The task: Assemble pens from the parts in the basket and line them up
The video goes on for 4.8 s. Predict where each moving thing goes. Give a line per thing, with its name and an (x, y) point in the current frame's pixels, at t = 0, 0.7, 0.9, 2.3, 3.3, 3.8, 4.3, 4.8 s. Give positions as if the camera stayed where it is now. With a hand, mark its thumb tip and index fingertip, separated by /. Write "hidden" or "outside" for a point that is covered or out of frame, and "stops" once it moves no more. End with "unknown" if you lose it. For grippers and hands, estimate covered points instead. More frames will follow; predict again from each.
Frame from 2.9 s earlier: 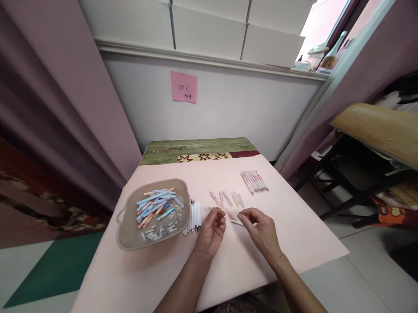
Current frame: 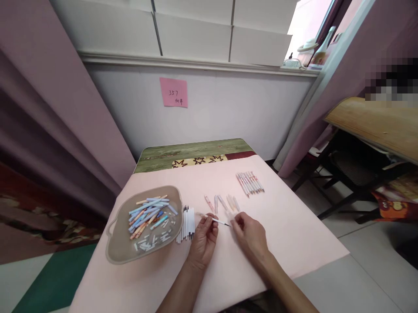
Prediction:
peach pen upper barrel: (204, 216) (204, 215) (204, 215) (208, 217) (209, 216) (209, 215) (209, 214) (222, 211)
translucent pen lower barrel: (231, 217) (246, 230) (247, 229) (232, 226) (230, 228) (228, 227) (225, 227) (232, 226)
left hand: (212, 219)/(211, 217) (215, 218)/(212, 217) (214, 218)/(211, 216) (221, 223)/(221, 221) (221, 222)/(221, 220) (220, 221)/(220, 220) (220, 221)/(219, 220) (226, 223)/(224, 218)
right hand: (235, 222)/(236, 225) (250, 233)/(246, 229) (250, 234)/(246, 230) (234, 229)/(235, 228) (233, 233)/(234, 233) (234, 231)/(234, 235) (230, 230)/(232, 238) (237, 223)/(238, 229)

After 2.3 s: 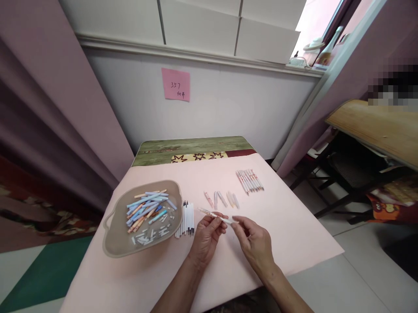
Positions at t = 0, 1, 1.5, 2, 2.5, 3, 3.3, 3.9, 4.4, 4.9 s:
peach pen upper barrel: (208, 212) (209, 212) (209, 211) (209, 210) (222, 207) (238, 180) stops
translucent pen lower barrel: (232, 223) (230, 224) (228, 223) (225, 223) (232, 222) (241, 189) stops
white pen refill: hidden hidden hidden hidden hidden hidden hidden (192, 220) (191, 220) (249, 191)
left hand: (221, 219)/(222, 217) (221, 218)/(221, 216) (220, 217)/(221, 216) (220, 216)/(220, 216) (226, 219)/(224, 214) (227, 222)/(225, 217) (228, 222)/(225, 219) (244, 261)/(239, 264) (234, 258)/(237, 259) (215, 217)/(214, 217)
right hand: (235, 226)/(235, 224) (234, 229)/(234, 229) (234, 227)/(234, 231) (230, 226)/(232, 234) (237, 220)/(238, 225) (239, 187)/(244, 189) (242, 187)/(243, 186) (197, 220)/(201, 221) (190, 224)/(194, 226) (245, 193)/(244, 198)

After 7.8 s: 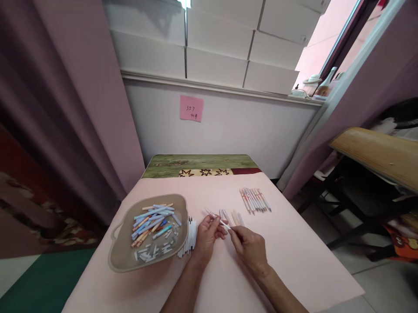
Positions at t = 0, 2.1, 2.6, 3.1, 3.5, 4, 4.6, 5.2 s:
pink patterned pen upper barrel: (213, 215) (216, 217) (216, 217) (216, 217) (215, 214) (219, 206) (218, 197) (219, 200)
white pen refill: (225, 225) (220, 231) (220, 231) (220, 231) (219, 230) (223, 220) (230, 206) (233, 209)
translucent pen lower barrel: (234, 217) (240, 228) (240, 233) (240, 231) (238, 231) (240, 229) (248, 217) (248, 220)
right hand: (234, 231)/(231, 232) (248, 232)/(247, 224) (246, 235)/(246, 227) (245, 236)/(243, 233) (243, 234)/(242, 234) (248, 230)/(244, 232) (258, 221)/(255, 212) (258, 224)/(255, 214)

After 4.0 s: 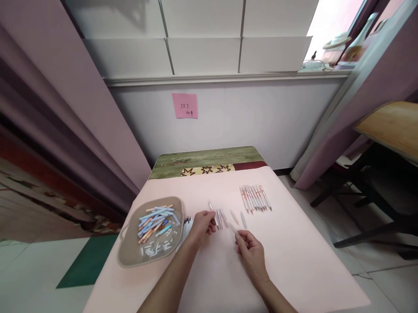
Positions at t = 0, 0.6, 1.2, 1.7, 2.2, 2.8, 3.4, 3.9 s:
pink patterned pen upper barrel: (212, 210) (206, 205) (205, 210) (205, 214) (203, 213) (206, 214) (211, 214) (214, 215)
white pen refill: (216, 223) (218, 214) (219, 218) (219, 222) (217, 222) (221, 224) (225, 224) (225, 225)
left hand: (215, 213)/(215, 220) (212, 208)/(212, 209) (216, 214)/(214, 216) (213, 216)/(213, 219) (213, 216)/(212, 219) (218, 217)/(216, 220) (222, 218)/(222, 222) (224, 220)/(226, 222)
right hand: (238, 236)/(236, 235) (241, 235)/(237, 225) (240, 238)/(237, 228) (243, 245)/(241, 237) (243, 247)/(242, 239) (243, 245)/(243, 237) (242, 246)/(242, 238) (241, 243)/(241, 237)

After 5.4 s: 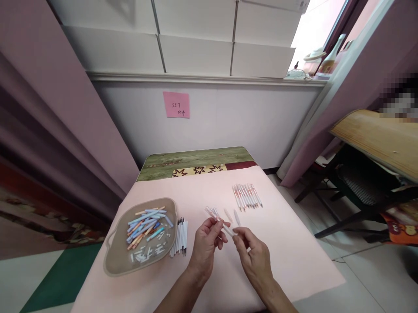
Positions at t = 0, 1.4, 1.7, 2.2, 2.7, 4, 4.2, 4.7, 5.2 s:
pink patterned pen upper barrel: (214, 216) (261, 191) (257, 191) stops
translucent pen lower barrel: (230, 232) (269, 202) (263, 202) stops
lavender pen upper barrel: hidden (214, 218) (214, 218) (214, 218) (214, 218) (209, 216) (201, 220) stops
white pen refill: hidden hidden hidden (185, 239) (183, 243) (235, 230) (222, 229) (215, 239) (212, 239)
left hand: (223, 222)/(224, 224) (221, 250)/(222, 251) (218, 259)/(221, 258) (222, 272)/(225, 274) outside (215, 222)/(212, 223) (204, 225)/(204, 227) (202, 227)/(201, 227) (199, 227)/(198, 222)
right hand: (235, 237)/(235, 236) (269, 201)/(269, 205) (265, 200)/(265, 200) (242, 216)/(241, 217) (186, 245)/(188, 242) (234, 233)/(234, 231) (229, 235)/(229, 233) (224, 242)/(222, 243) (222, 243)/(220, 242)

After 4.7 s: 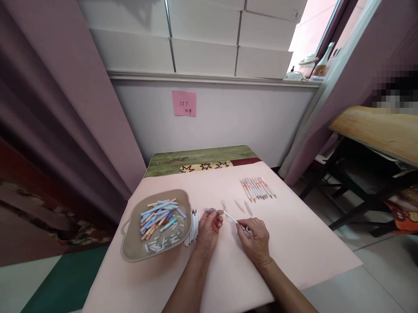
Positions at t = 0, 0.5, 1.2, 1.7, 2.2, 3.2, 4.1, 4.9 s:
white pen refill: (233, 219) (229, 220) (225, 218) (223, 216) (224, 214) (220, 212) (223, 214) (224, 215)
translucent pink pen lower barrel: (239, 206) (239, 206) (239, 206) (239, 206) (239, 206) (245, 218) (239, 222) (235, 222)
left hand: (217, 212)/(215, 212) (214, 211)/(212, 208) (221, 215)/(221, 211) (219, 214)/(220, 212) (219, 213)/(220, 213) (216, 211)/(216, 210) (217, 211)/(217, 212) (223, 214)/(224, 214)
right hand: (240, 225)/(238, 226) (238, 226)/(235, 225) (232, 223)/(235, 225) (232, 224)/(232, 222) (235, 219)/(239, 208) (248, 220)/(250, 221) (242, 225)/(242, 224) (239, 227)/(238, 225)

